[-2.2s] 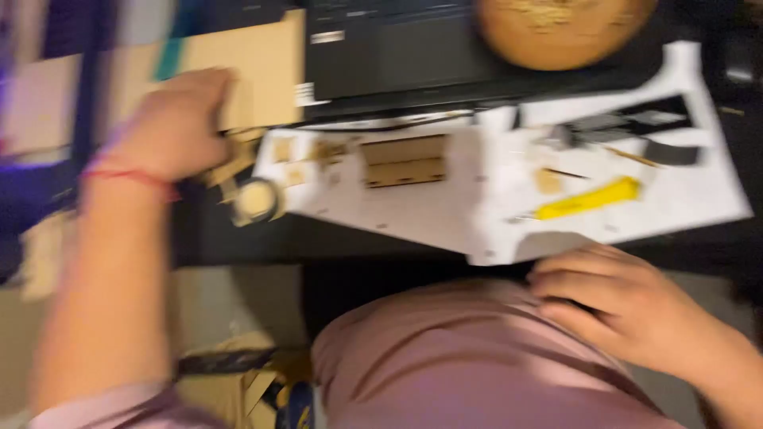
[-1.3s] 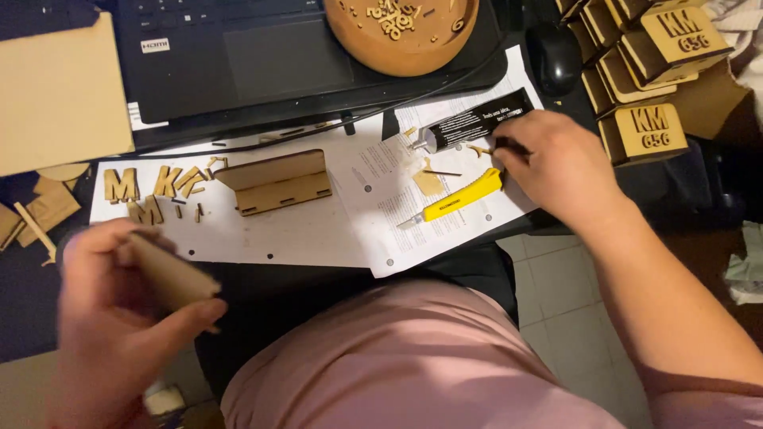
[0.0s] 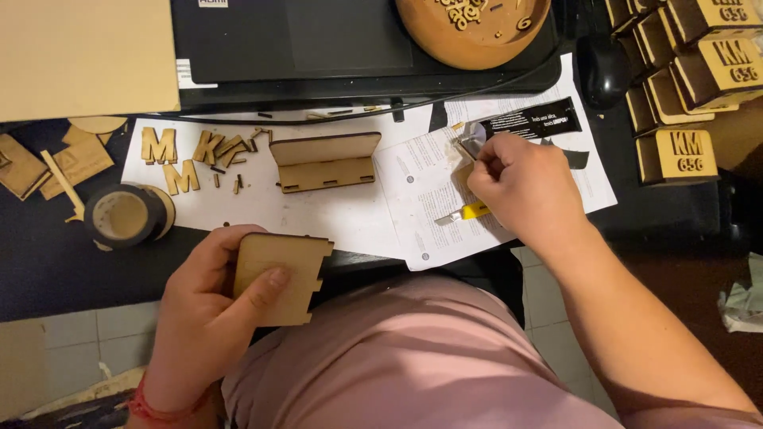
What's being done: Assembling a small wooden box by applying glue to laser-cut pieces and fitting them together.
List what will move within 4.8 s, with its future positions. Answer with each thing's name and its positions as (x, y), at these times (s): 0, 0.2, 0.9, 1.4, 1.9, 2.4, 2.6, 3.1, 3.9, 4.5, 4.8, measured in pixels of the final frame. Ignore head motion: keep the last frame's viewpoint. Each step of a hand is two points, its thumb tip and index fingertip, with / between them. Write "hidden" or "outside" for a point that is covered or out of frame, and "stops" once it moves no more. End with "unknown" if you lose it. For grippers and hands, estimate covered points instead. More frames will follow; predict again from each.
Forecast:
wooden panel with tabs: (281, 279) (284, 282) (322, 284) (448, 246) (407, 232) (381, 248) (383, 249) (383, 255) (387, 255) (388, 256) (414, 256)
thin wooden glue applicator stick: (469, 154) (470, 148) (610, 35) (753, 12) (551, 136) (482, 154) (475, 154) (461, 158) (472, 155) (485, 148) (532, 151)
left hand: (281, 273)/(270, 242) (286, 276)/(279, 251) (309, 271)/(317, 241) (403, 195)/(415, 167) (374, 206)/(379, 185) (354, 236)/(362, 210) (358, 239)/(365, 211) (360, 243)/(364, 216) (361, 241)/(370, 215) (364, 242)/(372, 216) (387, 229)/(397, 203)
right hand: (485, 169)/(485, 171) (488, 165)/(484, 165) (616, 61)/(613, 76) outside/(761, 44) (566, 144)/(572, 160) (507, 158)/(500, 170) (499, 158)/(481, 164) (481, 170)/(464, 153) (495, 163)/(482, 153) (505, 148)/(486, 169) (551, 152)/(539, 185)

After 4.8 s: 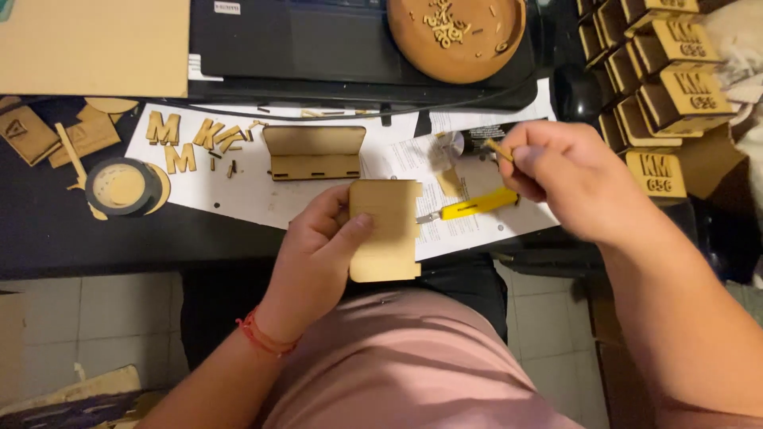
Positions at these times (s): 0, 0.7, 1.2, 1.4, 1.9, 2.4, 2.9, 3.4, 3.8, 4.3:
wooden panel with tabs: (384, 230) (412, 227) (414, 230) (416, 231) (415, 232) (418, 235) (423, 235) stops
thin wooden glue applicator stick: (501, 151) (473, 192) (478, 185) (480, 191) (485, 184) (484, 195) (488, 189) (504, 169) (532, 130) (505, 188)
left hand: (367, 216)/(378, 195) (393, 217)/(407, 193) (396, 218)/(409, 192) (396, 220)/(412, 190) (393, 219)/(410, 197) (399, 221)/(415, 196) (404, 222)/(418, 202) stops
right hand: (519, 153)/(508, 183) (496, 194)/(497, 203) (504, 186)/(504, 197) (502, 193)/(504, 208) (513, 187)/(511, 196) (510, 195)/(507, 204) (514, 188)/(513, 198) (529, 173)/(519, 186) (541, 140)/(528, 159) (521, 197)/(505, 223)

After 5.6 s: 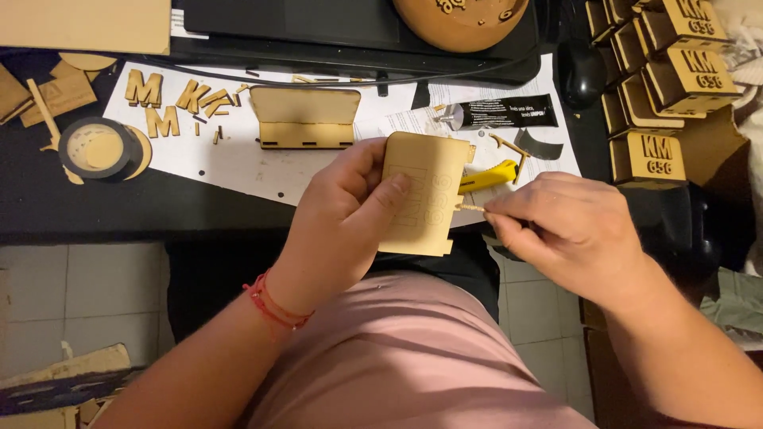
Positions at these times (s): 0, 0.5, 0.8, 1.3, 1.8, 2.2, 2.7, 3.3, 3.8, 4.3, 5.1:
wooden panel with tabs: (423, 194) (423, 196) (422, 197) (421, 199) (421, 202) (431, 220) (449, 252) (466, 258) (473, 260) (475, 259) (473, 254)
thin wooden glue applicator stick: (473, 207) (477, 206) (479, 208) (475, 212) (476, 215) (482, 256) (492, 300) (513, 326) (508, 316) (513, 317) (517, 318)
left hand: (404, 180)/(416, 154) (403, 179)/(419, 154) (402, 182)/(416, 156) (401, 183)/(416, 161) (403, 186)/(418, 161) (411, 198)/(427, 182) (424, 240)/(445, 206) (442, 245)/(468, 213) (448, 250)/(471, 213) (450, 248)/(473, 214) (449, 241)/(470, 207)
right hand: (489, 213)/(492, 213) (493, 214)/(495, 211) (493, 216)/(492, 209) (488, 217)/(487, 210) (488, 217)/(490, 214) (499, 259)/(491, 251) (505, 305)/(512, 303) (528, 336)/(537, 331) (524, 327)/(528, 318) (535, 324)/(532, 309) (536, 325)/(534, 308)

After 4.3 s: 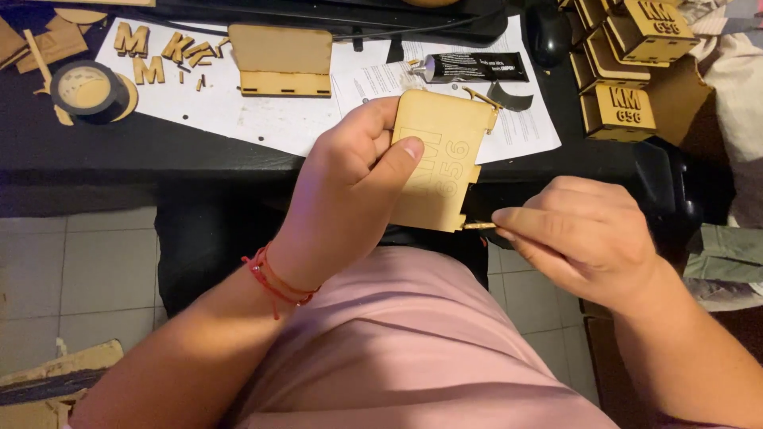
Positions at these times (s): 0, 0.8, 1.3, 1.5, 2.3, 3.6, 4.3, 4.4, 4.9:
wooden panel with tabs: (438, 161) (436, 159) (356, 143) (314, 159) (290, 162) (291, 168) (329, 163) (336, 159) (357, 164)
thin wooden glue applicator stick: (480, 225) (485, 227) (484, 98) (445, 97) (418, 92) (429, 76) outside outside (429, 122)
left hand: (411, 144)/(435, 121) (411, 141)/(433, 117) (335, 154)/(354, 159) (277, 192)/(304, 161) (275, 185)/(263, 173) (280, 189)/(268, 175) (314, 184)/(308, 178) (318, 181)/(312, 176) (341, 187)/(329, 186)
right hand: (501, 230)/(497, 214) (503, 231)/(500, 216) (511, 115)/(497, 107) (466, 97)/(460, 91) (431, 103)/(427, 97) (447, 74)/(439, 72) outside outside (455, 120)/(452, 118)

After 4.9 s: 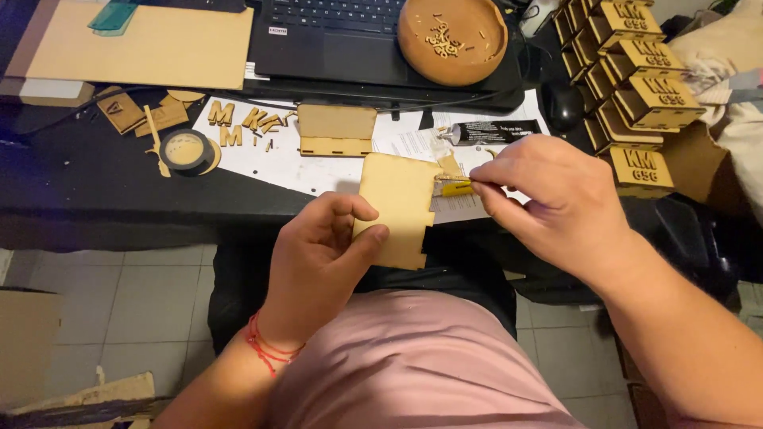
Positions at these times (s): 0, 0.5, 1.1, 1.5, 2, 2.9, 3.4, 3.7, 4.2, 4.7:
wooden panel with tabs: (395, 211) (396, 214) (400, 218) (399, 216) (407, 216) (410, 214) (413, 216) (412, 217) (400, 210) (346, 206)
thin wooden glue applicator stick: (455, 179) (460, 177) (463, 189) (468, 206) (459, 224) (463, 223) (464, 234) (467, 228) (501, 178) (453, 144)
left hand: (381, 229)/(371, 229) (381, 234)/(370, 232) (382, 236)/(371, 235) (383, 234)/(371, 233) (392, 234)/(380, 232) (394, 233)/(382, 231) (394, 234)/(384, 232) (394, 235)/(385, 233) (385, 231)/(374, 224) (334, 222)/(325, 218)
right hand: (477, 178)/(474, 176) (482, 176)/(479, 178) (479, 191)/(480, 197) (486, 205)/(489, 213) (480, 231)/(479, 225) (485, 233)/(483, 224) (484, 241)/(481, 229) (488, 233)/(483, 230) (515, 178)/(511, 187) (465, 153)/(462, 155)

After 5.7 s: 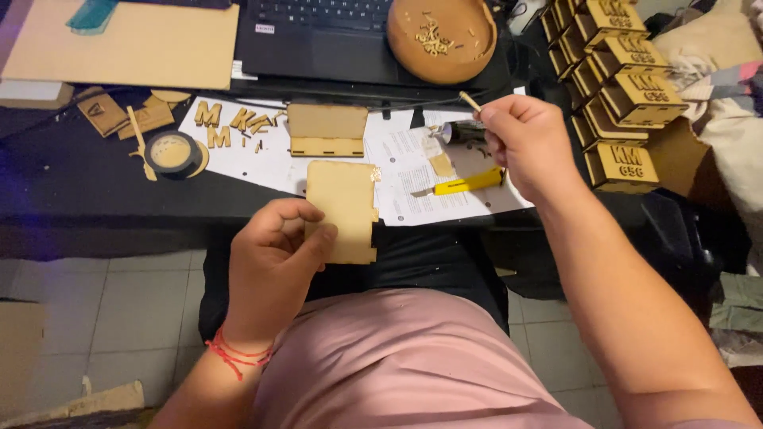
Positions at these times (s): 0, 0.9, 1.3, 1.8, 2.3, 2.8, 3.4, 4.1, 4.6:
wooden panel with tabs: (341, 212) (380, 190) (390, 176) (401, 172) (407, 176) (415, 183) (432, 199) (433, 207) (418, 196)
thin wooden glue applicator stick: (471, 102) (452, 182) (440, 228) (449, 233) (453, 235) (466, 211) (466, 216) (461, 254) (497, 225)
left hand: (328, 230)/(321, 218) (362, 210)/(357, 200) (376, 197)/(365, 193) (385, 194)/(374, 188) (390, 199)/(379, 194) (392, 202)/(382, 186) (407, 210)/(400, 199) (413, 219)/(405, 207) (396, 216)/(384, 201)
right hand: (485, 113)/(480, 116) (583, 161)/(575, 147) (462, 231)/(460, 226) (469, 238)/(464, 228) (473, 235)/(469, 231) (484, 212)/(485, 209) (487, 223)/(482, 221) (477, 257)/(479, 259) (518, 229)/(520, 234)

